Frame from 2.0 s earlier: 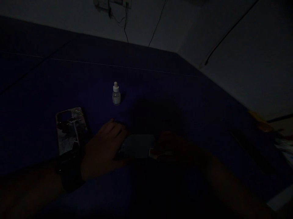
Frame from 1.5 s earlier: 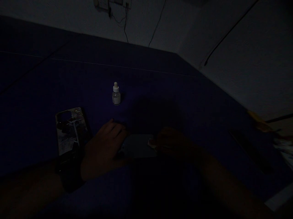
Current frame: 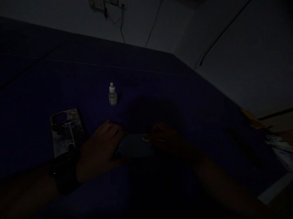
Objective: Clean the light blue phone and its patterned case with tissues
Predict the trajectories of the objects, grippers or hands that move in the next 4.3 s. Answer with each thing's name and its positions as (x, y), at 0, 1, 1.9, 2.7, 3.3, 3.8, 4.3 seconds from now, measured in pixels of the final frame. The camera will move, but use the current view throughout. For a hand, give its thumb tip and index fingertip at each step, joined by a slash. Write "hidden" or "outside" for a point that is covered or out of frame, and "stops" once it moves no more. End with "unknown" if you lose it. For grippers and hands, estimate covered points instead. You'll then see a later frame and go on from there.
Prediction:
white tissue: (146, 140) (147, 135) (147, 136) (149, 155) (144, 139) (144, 142) (142, 140)
right hand: (149, 142)/(142, 138) (149, 137)/(142, 134) (151, 139)/(142, 135) (151, 156)/(143, 151) (148, 142)/(140, 137) (147, 145)/(139, 141) (145, 142)/(138, 138)

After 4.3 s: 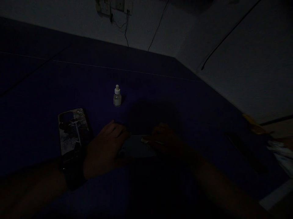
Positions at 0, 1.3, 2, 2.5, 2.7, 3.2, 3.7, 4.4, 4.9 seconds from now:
white tissue: (145, 141) (143, 155) (138, 139) (138, 136) (139, 137) (137, 134) (134, 136) (134, 154) (130, 150)
left hand: (131, 157)/(133, 137) (132, 157)/(133, 137) (131, 159)/(133, 138) (132, 158)/(132, 138) (129, 161)/(131, 135) (122, 160)/(122, 140) stops
right hand: (148, 143)/(141, 139) (146, 159)/(138, 155) (140, 143)/(134, 139) (138, 139)/(135, 136) (139, 138)/(136, 135) (138, 136)/(135, 133) (135, 140)/(132, 136) (135, 156)/(130, 154) (131, 153)/(126, 150)

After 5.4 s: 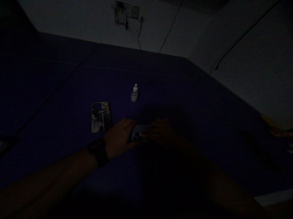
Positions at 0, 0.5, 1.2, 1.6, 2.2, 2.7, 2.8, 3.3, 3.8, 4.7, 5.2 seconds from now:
white tissue: (143, 134) (145, 135) (137, 125) (137, 130) (137, 127) (151, 122) (163, 113) (163, 105) (166, 109) (152, 114) (148, 102)
left hand: (141, 143)/(140, 129) (141, 145)/(139, 126) (143, 145)/(137, 128) (143, 144)/(136, 128) (141, 145)/(136, 127) (139, 143)/(136, 128) (139, 143)/(136, 127) (137, 142)/(141, 125) (139, 143)/(142, 123) (138, 143)/(142, 123) (135, 142)/(142, 119)
right hand: (145, 136)/(141, 134) (149, 137)/(143, 136) (144, 127)/(137, 126) (142, 130)/(133, 129) (142, 130)/(135, 130) (154, 123)/(148, 122) (164, 113)/(159, 111) (164, 108)/(161, 106) (166, 106)/(160, 106) (154, 125)/(151, 114) (151, 102)/(150, 98)

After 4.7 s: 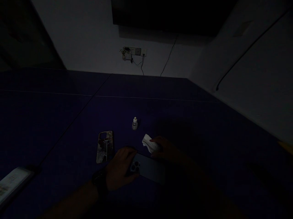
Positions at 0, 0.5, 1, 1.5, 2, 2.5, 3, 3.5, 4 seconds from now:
light blue phone: (148, 168) (148, 168) (147, 166) (146, 164) (146, 164) (156, 157) (149, 163) (147, 164) (149, 169)
patterned phone case: (105, 146) (105, 146) (105, 146) (105, 141) (117, 146) (122, 158) (139, 164) (147, 164) (149, 170)
white tissue: (150, 144) (147, 130) stops
left hand: (136, 175)/(140, 154) (133, 174)/(140, 150) (129, 166)/(137, 149) (116, 147)/(102, 137) (115, 151)/(112, 140) (121, 156)/(123, 142) (142, 161)/(141, 145) (151, 174)/(145, 150) (145, 173)/(144, 152)
right hand: (152, 155)/(150, 142) (151, 130)/(149, 125) (143, 177)/(148, 160) (145, 172)/(150, 163) (143, 172)/(149, 163) (155, 160)/(152, 155) (153, 153)/(147, 149) (151, 164)/(159, 148) (159, 174)/(146, 162)

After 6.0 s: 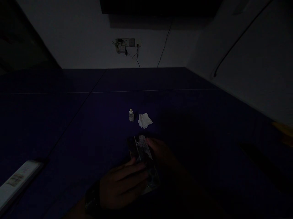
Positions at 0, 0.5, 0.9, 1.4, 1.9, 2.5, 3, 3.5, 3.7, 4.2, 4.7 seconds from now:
light blue phone: (143, 163) (140, 156) (140, 155) (139, 155) (135, 150) (138, 155) (137, 153) (137, 154) stops
patterned phone case: (143, 163) (140, 156) (140, 155) (139, 155) (135, 150) (138, 155) (137, 153) (137, 154) stops
left hand: (140, 184)/(150, 183) (131, 149)/(131, 141) (134, 153)/(133, 150) (134, 150)/(132, 149) (121, 147)/(119, 143) (132, 162)/(132, 163) (134, 161)/(131, 165) (133, 167)/(133, 167) (132, 167)/(133, 167) (125, 159)/(127, 155) (116, 136)/(115, 127)

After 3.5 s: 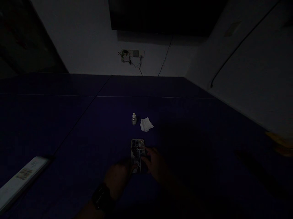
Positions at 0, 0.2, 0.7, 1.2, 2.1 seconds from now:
left hand: (134, 167)/(134, 168) (134, 167)/(134, 168) (127, 160)/(129, 156) (119, 138)/(118, 129) (118, 140)/(117, 130)
right hand: (143, 158)/(142, 150) (143, 158)/(142, 150) (152, 149)/(150, 147) (159, 134)/(161, 127) (160, 137)/(161, 130)

